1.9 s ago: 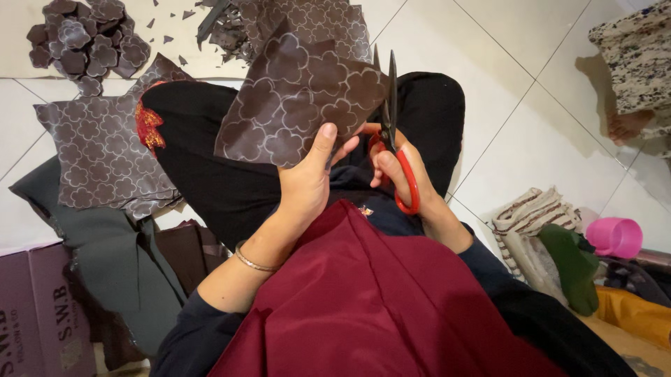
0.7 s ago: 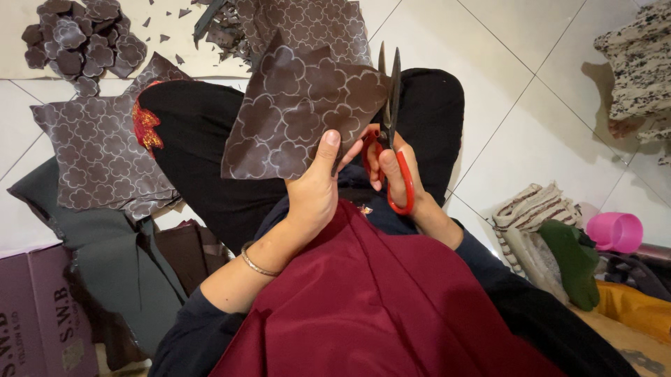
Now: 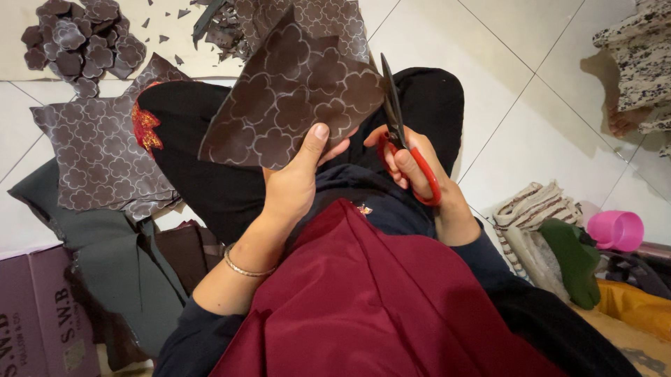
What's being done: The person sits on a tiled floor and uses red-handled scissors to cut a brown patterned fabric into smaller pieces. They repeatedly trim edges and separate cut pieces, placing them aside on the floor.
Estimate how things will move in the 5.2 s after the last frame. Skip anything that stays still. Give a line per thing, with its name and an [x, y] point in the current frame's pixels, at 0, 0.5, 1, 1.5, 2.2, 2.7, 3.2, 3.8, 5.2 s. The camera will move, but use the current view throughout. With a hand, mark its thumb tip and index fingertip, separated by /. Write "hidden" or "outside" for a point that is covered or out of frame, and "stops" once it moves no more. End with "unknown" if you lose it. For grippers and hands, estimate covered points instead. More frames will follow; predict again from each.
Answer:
red-handled scissors: [399, 139] [396, 138] [388, 137] [368, 150] [371, 146] [371, 141] [369, 136] [363, 125] [407, 109]
brown flower-patterned fabric piece: [294, 99] [288, 95] [290, 96] [247, 80] [234, 69] [235, 62] [238, 60] [251, 58] [316, 9]
left hand: [319, 127]/[326, 107] [312, 121]/[320, 101] [308, 120]/[316, 101] [327, 111]/[309, 93] [314, 95]/[286, 69] [314, 89]/[286, 65] [313, 81]/[286, 61] [323, 78]/[295, 56] [391, 46]/[383, 36]
right hand: [405, 155]/[371, 144] [403, 154]/[367, 142] [394, 153]/[360, 145] [371, 171]/[343, 152] [374, 169]/[350, 152] [372, 164]/[351, 151] [372, 161]/[351, 148] [364, 147]/[340, 131] [401, 129]/[380, 107]

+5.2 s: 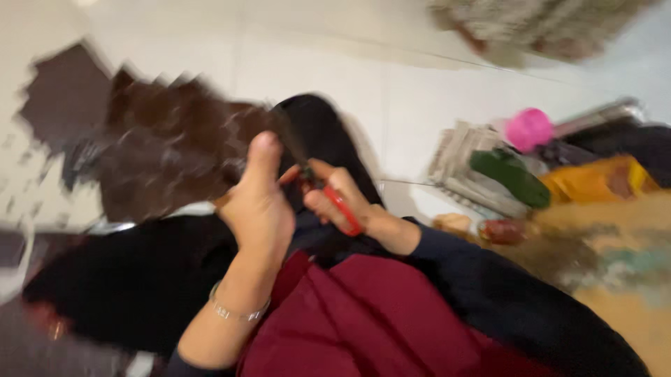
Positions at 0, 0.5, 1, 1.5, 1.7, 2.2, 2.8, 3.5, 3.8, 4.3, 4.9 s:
red-handled scissors: [308, 176] [282, 187] [291, 192] [305, 169] [305, 141] [285, 153] [302, 214] [307, 227] [311, 230] [320, 230] [323, 227]
brown flower-patterned fabric piece: [180, 147] [153, 186] [154, 205] [153, 184] [203, 172] [198, 167] [149, 197] [152, 213] [159, 217] [171, 218] [173, 215]
left hand: [263, 138]/[253, 131] [229, 168]/[223, 172] [225, 182]/[221, 177] [236, 190]/[202, 175] [249, 220]/[230, 191] [260, 210]/[243, 185] [226, 214]/[212, 204] [236, 228]/[219, 216] [242, 231]/[226, 220] [252, 234]/[238, 224] [256, 235]/[241, 227]
right hand: [310, 201]/[288, 181] [286, 215]/[263, 201] [300, 216]/[282, 209] [315, 203]/[283, 180] [291, 186]/[272, 133] [258, 188]/[254, 131] [312, 249]/[287, 217] [323, 261]/[291, 231] [326, 265]/[295, 234] [326, 264]/[303, 236] [333, 260]/[311, 236]

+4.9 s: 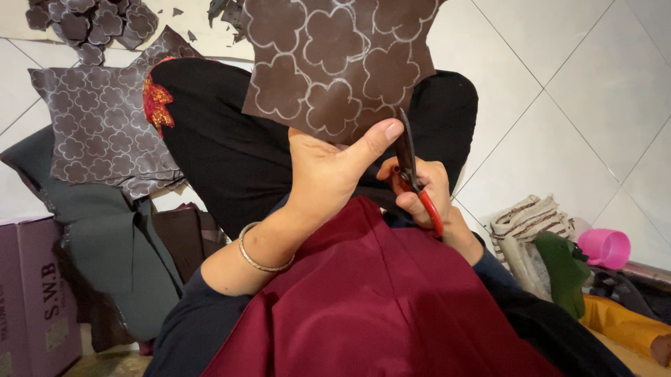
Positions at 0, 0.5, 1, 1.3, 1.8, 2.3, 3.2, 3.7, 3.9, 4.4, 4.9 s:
red-handled scissors: [409, 174] [407, 171] [410, 175] [410, 177] [412, 181] [421, 186] [428, 188] [438, 187] [438, 188] [424, 191] [420, 196]
brown flower-patterned fabric piece: [342, 57] [339, 55] [342, 61] [344, 67] [347, 71] [351, 74] [370, 82] [379, 92] [384, 88] [385, 85] [391, 84]
left hand: [390, 127]/[382, 111] [379, 118]/[375, 100] [382, 125]/[377, 115] [381, 131]/[379, 122] [377, 139]/[376, 124] [377, 142]/[377, 127] [382, 156]/[379, 147] [380, 167]/[377, 149] [377, 164]/[369, 158] [374, 161]/[365, 155] [384, 162]/[371, 158]
right hand: [406, 204]/[385, 177] [403, 198]/[385, 175] [406, 203]/[387, 177] [403, 207]/[388, 182] [404, 211]/[391, 182] [438, 220]/[392, 190] [421, 219]/[409, 189] [430, 224]/[422, 192] [427, 223]/[420, 195] [429, 224]/[410, 198] [416, 225]/[401, 206]

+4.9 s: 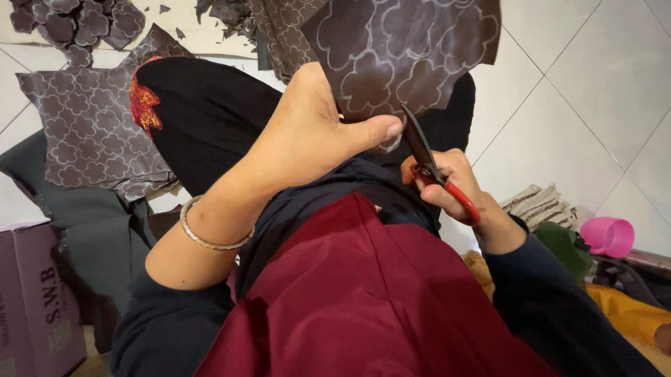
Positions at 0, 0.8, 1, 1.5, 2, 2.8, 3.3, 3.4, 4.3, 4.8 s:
brown flower-patterned fabric piece: [404, 44] [422, 43] [427, 50] [441, 62] [415, 48] [442, 55] [453, 52] [454, 52] [455, 53] [466, 54]
left hand: [397, 128]/[383, 124] [391, 127]/[378, 117] [385, 133]/[378, 120] [368, 136]/[369, 112] [375, 86]/[338, 78] [384, 113]/[387, 58] [394, 111]/[400, 52] [394, 112]/[399, 54] [405, 115]/[406, 54] [413, 119]/[413, 59]
right hand: [428, 198]/[410, 182] [442, 199]/[416, 184] [440, 203]/[418, 190] [428, 206]/[420, 196] [398, 187]/[406, 169] [420, 199]/[409, 184] [423, 198]/[415, 182] [424, 198]/[416, 184] [440, 202]/[411, 183] [445, 196]/[407, 182]

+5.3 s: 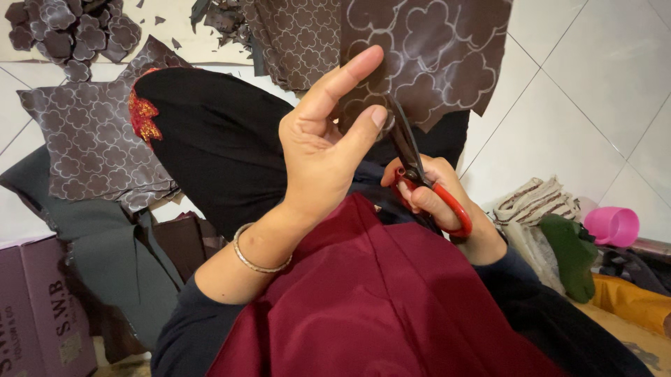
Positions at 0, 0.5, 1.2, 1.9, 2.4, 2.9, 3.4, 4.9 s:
red-handled scissors: [415, 173] [416, 172] [416, 169] [417, 172] [414, 174] [426, 174] [430, 173] [443, 174]
brown flower-patterned fabric piece: [424, 50] [426, 47] [435, 44] [435, 50] [437, 58] [455, 65] [454, 66] [417, 75]
left hand: [380, 115]/[369, 66] [383, 118]/[369, 70] [390, 117]/[379, 67] [389, 126]/[380, 69] [388, 129]/[380, 78] [389, 138]/[391, 82] [385, 139]/[393, 83] [354, 121]/[367, 69]
right hand: [420, 195]/[389, 183] [417, 194]/[394, 185] [420, 195]/[391, 180] [419, 199]/[391, 182] [417, 198]/[393, 186] [426, 204]/[407, 186] [438, 205]/[406, 183] [441, 196]/[422, 190]

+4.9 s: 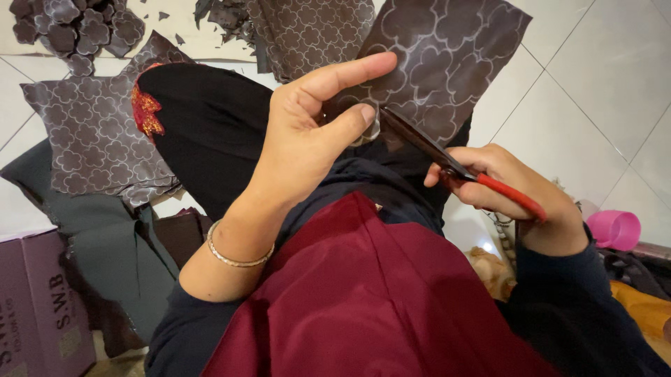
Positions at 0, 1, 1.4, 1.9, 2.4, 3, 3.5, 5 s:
red-handled scissors: [455, 170] [448, 175] [449, 177] [445, 179] [445, 178] [436, 181] [428, 180] [398, 166]
brown flower-patterned fabric piece: [435, 69] [432, 82] [428, 87] [433, 84] [434, 87] [428, 92] [424, 102] [385, 93]
left hand: [371, 115]/[385, 63] [377, 133]/[398, 81] [378, 138]/[401, 85] [382, 137]/[406, 84] [384, 139]/[408, 88] [377, 146]/[402, 90] [369, 150]/[400, 101] [349, 114]/[359, 92]
right hand: [454, 191]/[433, 186] [458, 199]/[419, 188] [456, 205]/[425, 190] [450, 205]/[427, 193] [456, 206]/[427, 191] [441, 210]/[420, 195] [441, 203]/[410, 196] [397, 196]/[378, 173]

